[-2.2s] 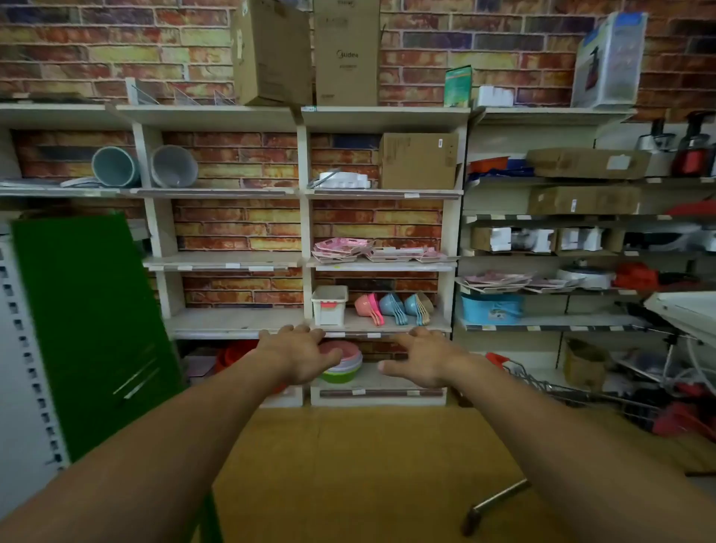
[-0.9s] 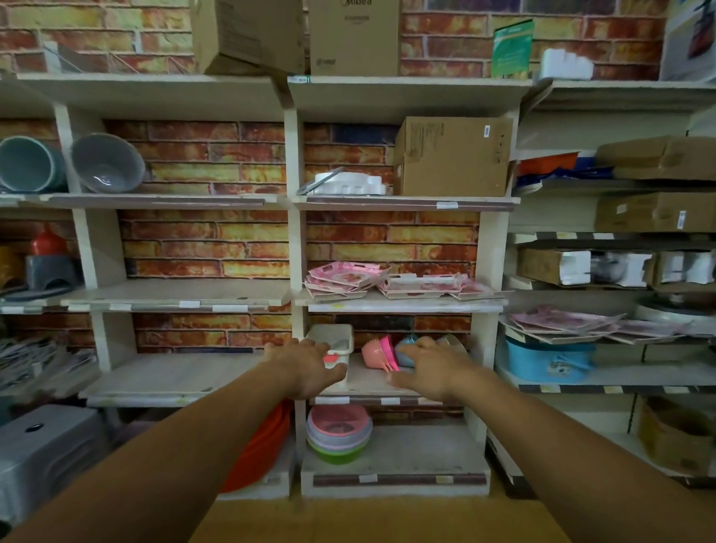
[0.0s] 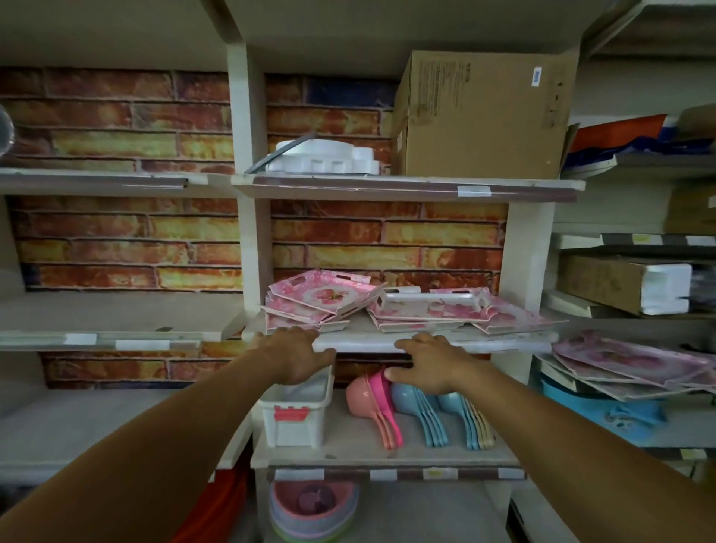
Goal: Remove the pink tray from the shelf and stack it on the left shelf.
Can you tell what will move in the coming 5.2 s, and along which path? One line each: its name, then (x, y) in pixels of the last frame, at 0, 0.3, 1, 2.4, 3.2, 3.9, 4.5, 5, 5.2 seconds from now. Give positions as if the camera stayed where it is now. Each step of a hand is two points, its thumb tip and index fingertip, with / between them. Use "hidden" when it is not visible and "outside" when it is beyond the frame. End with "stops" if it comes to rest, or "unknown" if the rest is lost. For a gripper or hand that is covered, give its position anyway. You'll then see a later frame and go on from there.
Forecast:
pink floral tray: (328, 292) (328, 292) (328, 292) (328, 289) (271, 286) (102, 327) outside outside outside
left hand: (336, 350)/(316, 327) (331, 317)/(317, 302) (366, 292)/(349, 283) (347, 300)/(343, 294) (283, 303)/(284, 301) (90, 360)/(100, 350) outside outside outside
right hand: (383, 371)/(395, 339) (364, 332)/(374, 310) (371, 297)/(370, 281) (367, 283)/(365, 284) (325, 294)/(325, 290) (185, 336)/(179, 329) (91, 322)/(81, 317) (33, 324)/(21, 318) (24, 323)/(10, 316)

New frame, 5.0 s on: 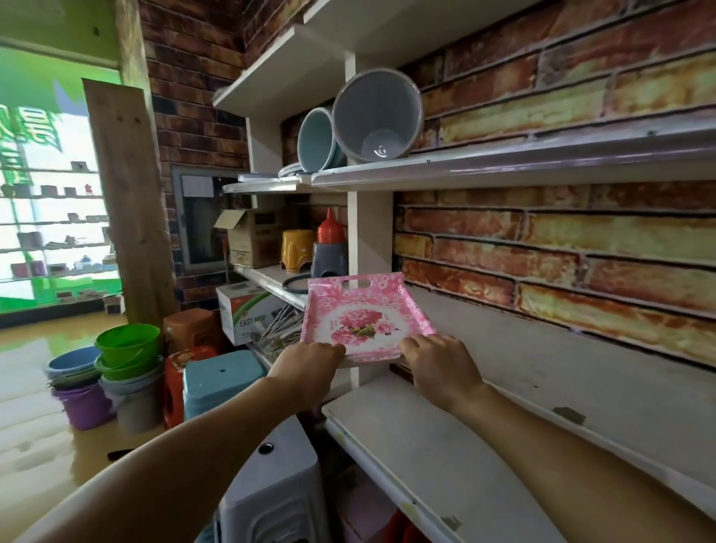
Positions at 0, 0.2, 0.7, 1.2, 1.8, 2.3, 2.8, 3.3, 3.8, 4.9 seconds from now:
pink floral tray: (360, 320) (368, 313) (416, 310) (447, 317) (470, 335) (475, 342) (477, 341) (487, 329) stops
left hand: (326, 364)/(339, 353) (321, 343)/(334, 338) (367, 320)/(377, 319) (392, 315)/(402, 315) (395, 319)/(408, 321) (395, 323)/(408, 324) (408, 332)/(418, 321) (475, 374)/(502, 350) (632, 531)/(680, 484) outside
right hand: (423, 371)/(416, 363) (413, 364)/(404, 353) (442, 353)/(431, 338) (460, 354)/(449, 339) (444, 357)/(438, 349) (437, 353)/(436, 349) (430, 352)/(440, 334) (493, 395)/(529, 374) outside outside

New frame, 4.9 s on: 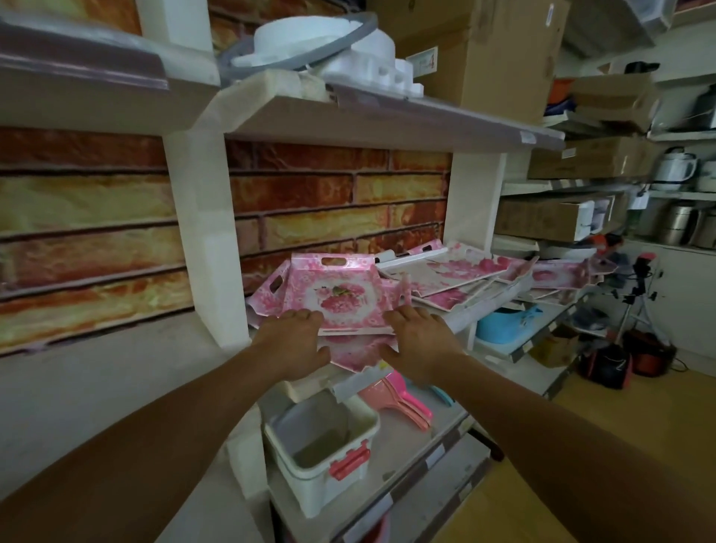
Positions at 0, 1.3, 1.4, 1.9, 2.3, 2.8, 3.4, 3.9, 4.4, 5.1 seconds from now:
pink floral tray: (338, 297) (342, 289) (343, 285) (352, 284) (360, 302) (303, 387) outside hidden outside outside
left hand: (332, 344)/(322, 317) (308, 321)/(318, 322) (308, 319)/(319, 319) (312, 324)/(322, 321) (314, 366)/(324, 353) (225, 537)/(250, 492) unknown
right hand: (376, 343)/(383, 314) (381, 319)/(370, 314) (384, 318)/(372, 313) (386, 326)/(378, 317) (413, 356)/(398, 349) (410, 469)/(376, 456) outside unknown

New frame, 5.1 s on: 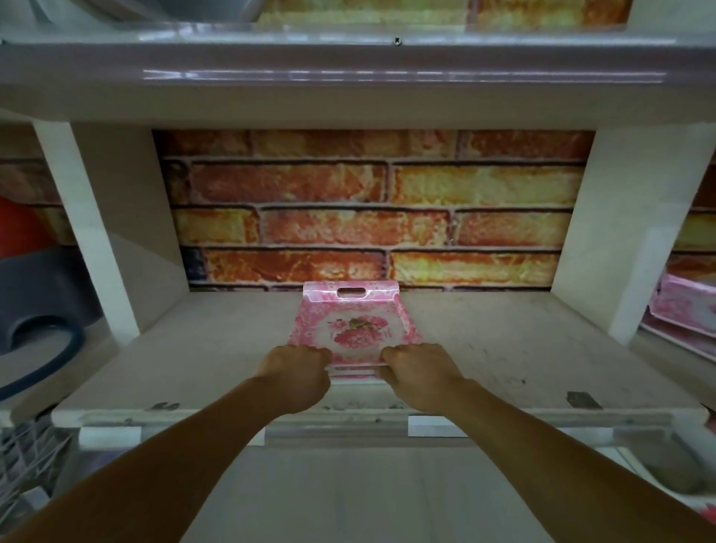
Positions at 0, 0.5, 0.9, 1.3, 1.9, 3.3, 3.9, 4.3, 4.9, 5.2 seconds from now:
pink floral tray: (355, 328) (352, 330) (352, 330) (352, 330) (386, 328) stops
pink floral tray: (689, 307) (689, 307) (689, 307) (689, 307) (689, 307) (689, 307) (689, 307) (689, 307) (649, 319) (631, 322)
left hand: (327, 364)/(326, 352) (341, 371)/(327, 369) (331, 377)/(328, 369) (337, 375)/(326, 372) (432, 380)/(425, 346) outside outside outside outside outside
right hand: (379, 362)/(390, 363) (371, 369)/(381, 374) (371, 373)/(372, 370) (372, 373)/(374, 368) (464, 403)/(474, 364) outside outside outside outside outside

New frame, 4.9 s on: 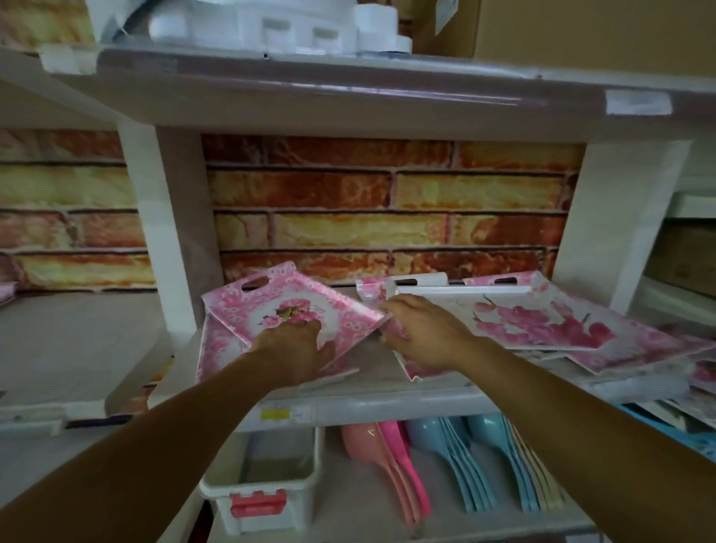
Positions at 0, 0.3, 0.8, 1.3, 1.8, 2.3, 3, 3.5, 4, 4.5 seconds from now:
pink floral tray: (294, 315) (294, 316) (287, 321) (282, 322) (280, 311) (274, 309) outside outside hidden hidden
left hand: (335, 340)/(317, 325) (341, 334)/(320, 321) (355, 355)/(327, 348) (331, 363)/(320, 365) (318, 331)/(315, 330) (326, 339)/(320, 337) outside unknown
right hand: (381, 333)/(379, 299) (372, 325)/(365, 293) (368, 343)/(363, 330) (362, 331)/(364, 332) (359, 314)/(356, 314) (369, 315)/(361, 317) (140, 500)/(147, 488) outside unknown

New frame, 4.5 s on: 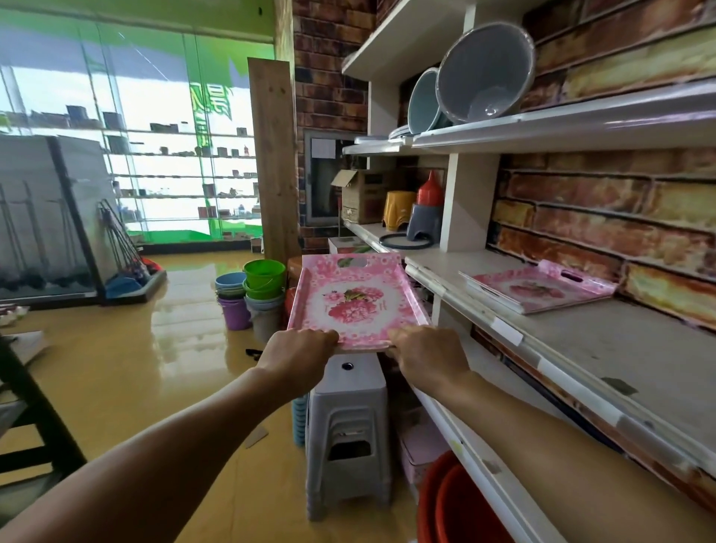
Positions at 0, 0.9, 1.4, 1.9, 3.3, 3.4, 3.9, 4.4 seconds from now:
pink floral tray: (355, 302) (364, 248) (417, 235) (466, 238) (483, 250) stops
left hand: (332, 340)/(332, 338) (346, 271)/(351, 269) (400, 254)/(405, 256) (456, 258)/(463, 258) (480, 279)/(486, 280) (479, 278)/(486, 280) (477, 276)/(485, 282) (478, 277)/(481, 284)
right hand: (389, 341)/(390, 338) (384, 276)/(388, 280) (430, 263)/(435, 264) (482, 267)/(487, 269) (498, 284)/(508, 289) (496, 284)/(507, 291) stops

